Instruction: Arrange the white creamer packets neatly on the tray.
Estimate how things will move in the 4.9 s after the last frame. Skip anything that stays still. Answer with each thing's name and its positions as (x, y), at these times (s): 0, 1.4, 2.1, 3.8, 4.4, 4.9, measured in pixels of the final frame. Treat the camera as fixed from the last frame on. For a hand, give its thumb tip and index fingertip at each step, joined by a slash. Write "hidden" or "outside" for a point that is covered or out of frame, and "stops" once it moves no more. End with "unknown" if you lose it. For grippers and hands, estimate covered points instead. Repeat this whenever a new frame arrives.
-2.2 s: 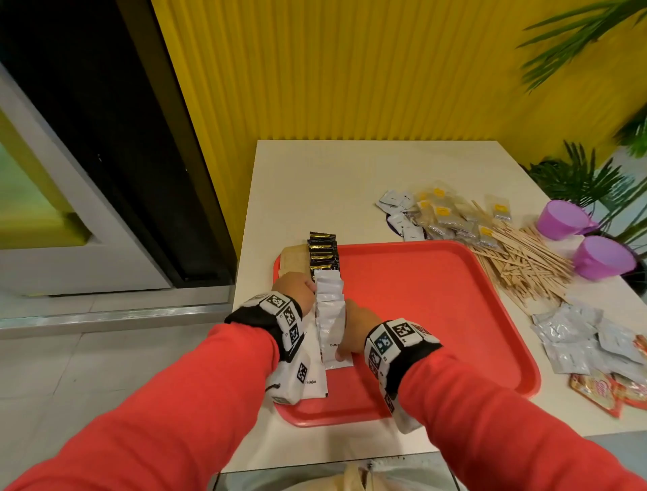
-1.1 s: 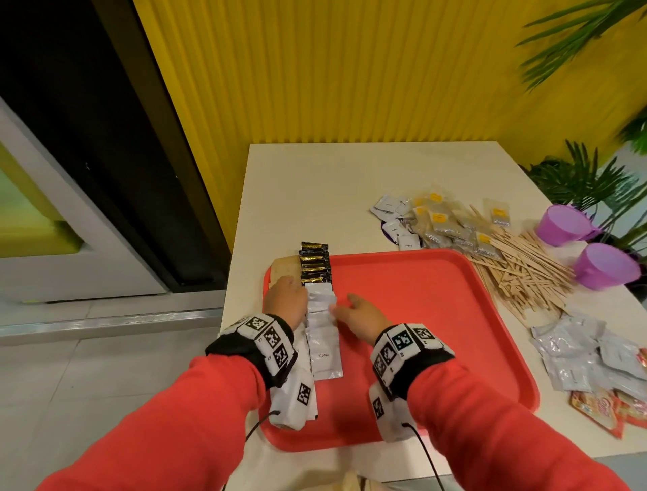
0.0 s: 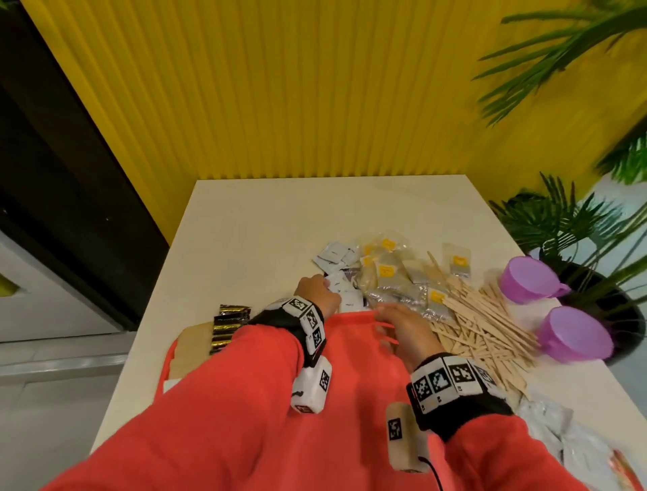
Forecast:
stack of white creamer packets: (341, 277) (356, 286) (370, 304) (394, 325) (395, 326) (380, 306)
left hand: (335, 296)/(329, 285) (371, 291)/(364, 286) (339, 266)/(346, 264) (330, 291)/(327, 286) (318, 274)/(314, 277) (375, 287)/(382, 285)
right hand: (376, 310)/(374, 311) (373, 269)/(358, 278) (370, 301)/(372, 284) (386, 327)/(388, 321) (390, 326)/(388, 319) (379, 304)/(373, 302)

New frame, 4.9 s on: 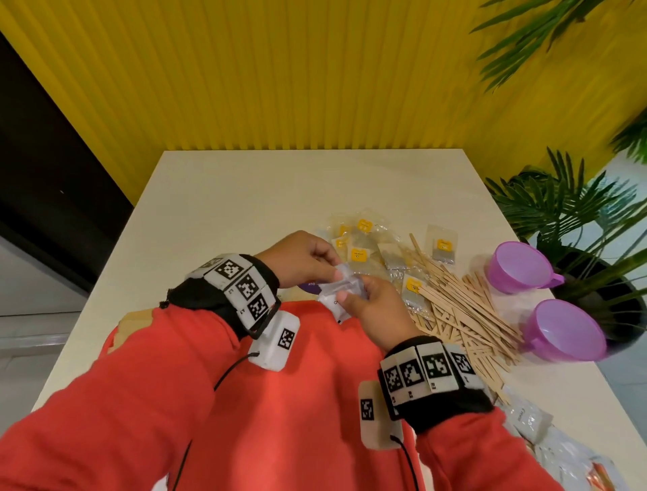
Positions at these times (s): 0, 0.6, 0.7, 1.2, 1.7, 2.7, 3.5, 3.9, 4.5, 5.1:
stack of white creamer packets: (342, 296) (352, 311) (355, 310) (361, 289) (373, 313) (364, 320) (363, 328) (360, 325) (308, 353) (205, 439)
left hand: (335, 275)/(340, 273) (285, 270)/(282, 265) (291, 266)/(295, 246) (348, 271)/(353, 261) (304, 256)/(311, 246) (294, 258)/(291, 239) unknown
right hand: (337, 294)/(329, 292) (343, 309)/(342, 299) (347, 308)/(345, 299) (356, 288)/(353, 276) (374, 313)/(368, 299) (363, 321)/(361, 308) (359, 328)/(354, 315) (353, 324)/(357, 306) (303, 362)/(295, 348) (197, 457)/(184, 469)

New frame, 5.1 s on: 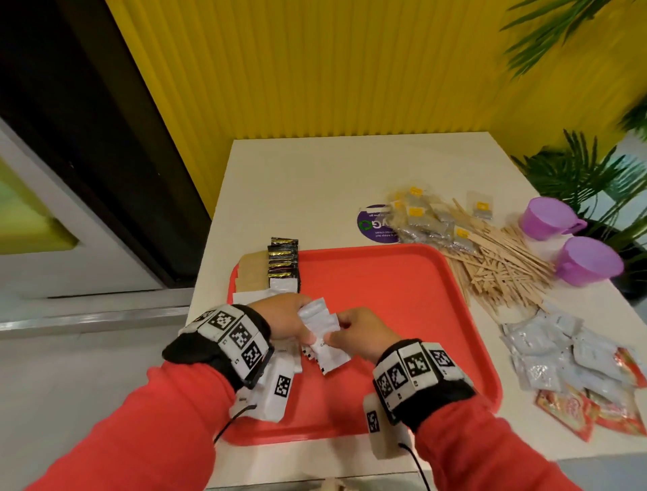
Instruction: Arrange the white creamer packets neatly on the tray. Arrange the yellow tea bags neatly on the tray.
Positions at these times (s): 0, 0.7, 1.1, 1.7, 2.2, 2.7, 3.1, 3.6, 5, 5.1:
row of white creamer packets: (284, 288) (284, 288) (284, 288) (282, 320) (283, 319) (282, 321) (283, 319) (283, 311) stops
stack of white creamer packets: (322, 334) (287, 381) (285, 389) (279, 397) (280, 394) (280, 397) (282, 397) (285, 344) stops
bunch of yellow-tagged tea bags: (419, 218) (419, 218) (419, 218) (419, 218) (419, 218) (419, 218) (419, 218) (419, 218) (404, 221) (402, 217)
left hand: (314, 341)/(315, 318) (277, 384)/(267, 328) (267, 357)/(259, 309) (259, 313)/(292, 313) (261, 308)/(293, 308) (265, 311)/(293, 306) (264, 308)/(291, 305) (293, 272)/(292, 253) (404, 226)/(386, 219) (394, 226)/(392, 221)
right hand: (326, 337)/(324, 339) (283, 387)/(303, 351) (291, 378)/(310, 348) (307, 323)/(281, 331) (300, 317)/(285, 327) (304, 321)/(280, 334) (303, 317)/(280, 322) (338, 285)/(338, 281) (463, 243)/(459, 235) (460, 244)/(458, 236)

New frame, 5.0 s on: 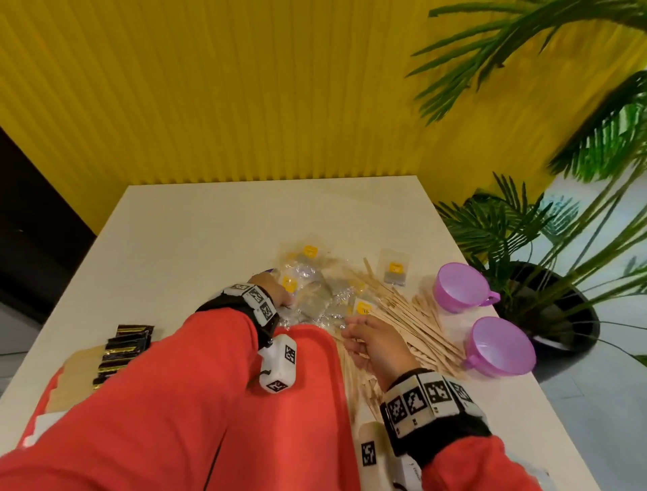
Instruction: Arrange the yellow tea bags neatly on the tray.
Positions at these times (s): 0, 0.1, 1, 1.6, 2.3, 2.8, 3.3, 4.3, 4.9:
bunch of yellow-tagged tea bags: (301, 290) (294, 288) (275, 384) (290, 392) (270, 378) (282, 371) (298, 370) (287, 375) (275, 368)
left hand: (295, 300)/(281, 288) (281, 301)/(279, 295) (274, 388)/(279, 360) (230, 405)/(231, 387) (255, 330)/(266, 376) (249, 342)/(253, 350) (219, 340)/(235, 318) (266, 341)/(272, 353) (239, 356)/(225, 315)
right hand: (349, 332)/(342, 322) (344, 333)/(339, 325) (286, 374)/(284, 373) (307, 381)/(304, 387) (311, 369)/(303, 349) (330, 356)/(325, 343) (323, 353)/(326, 360) stops

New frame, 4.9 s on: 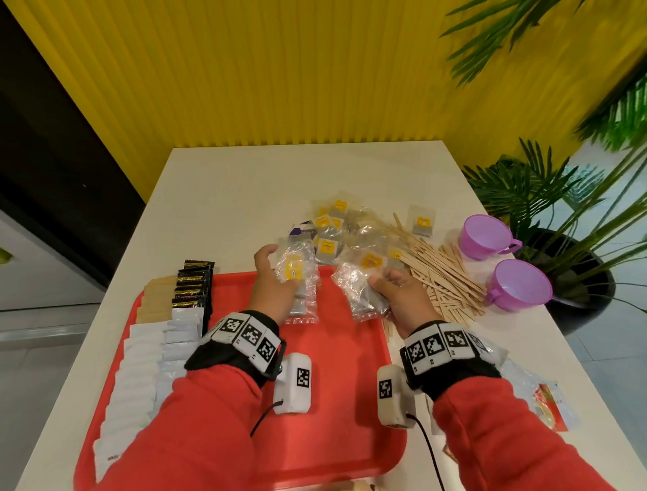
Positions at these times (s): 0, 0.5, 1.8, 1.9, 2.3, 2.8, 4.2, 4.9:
bunch of yellow-tagged tea bags: (329, 285) (337, 291) (344, 288) (343, 288) (333, 284) (340, 289) (234, 290) (227, 292)
left hand: (295, 280)/(283, 246) (330, 266)/(331, 273) (341, 275)/(333, 279) (342, 282)/(333, 290) (334, 282)/(332, 286) (323, 291)/(322, 270) (226, 260)/(230, 255) (214, 251)/(228, 249)
right hand: (368, 280)/(370, 284) (345, 300)/(340, 281) (368, 274)/(369, 280) (365, 271)/(370, 281) (354, 269)/(351, 273) (334, 309)/(332, 289) (224, 306)/(238, 288) (224, 309)/(251, 271)

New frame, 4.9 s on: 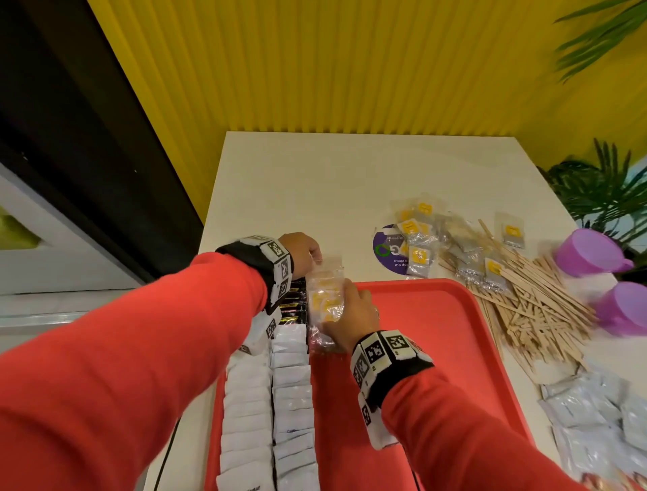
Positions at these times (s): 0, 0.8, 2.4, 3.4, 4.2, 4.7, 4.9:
bunch of yellow-tagged tea bags: (326, 307) (325, 306) (316, 295) stops
bunch of yellow-tagged tea bags: (418, 246) (418, 246) (421, 230) (447, 313) (463, 317) stops
left hand: (309, 260)/(320, 256) (307, 255)/(319, 251) (427, 232)/(398, 232) (444, 292)/(449, 292) (452, 294)/(442, 306) (448, 286)/(455, 297) (416, 278)/(428, 288)
right hand: (320, 324)/(342, 282) (315, 333)/(348, 299) (473, 289)/(467, 276) (457, 320)/(450, 298) (491, 293)/(495, 282) (464, 325)/(468, 318) (476, 316)/(466, 299)

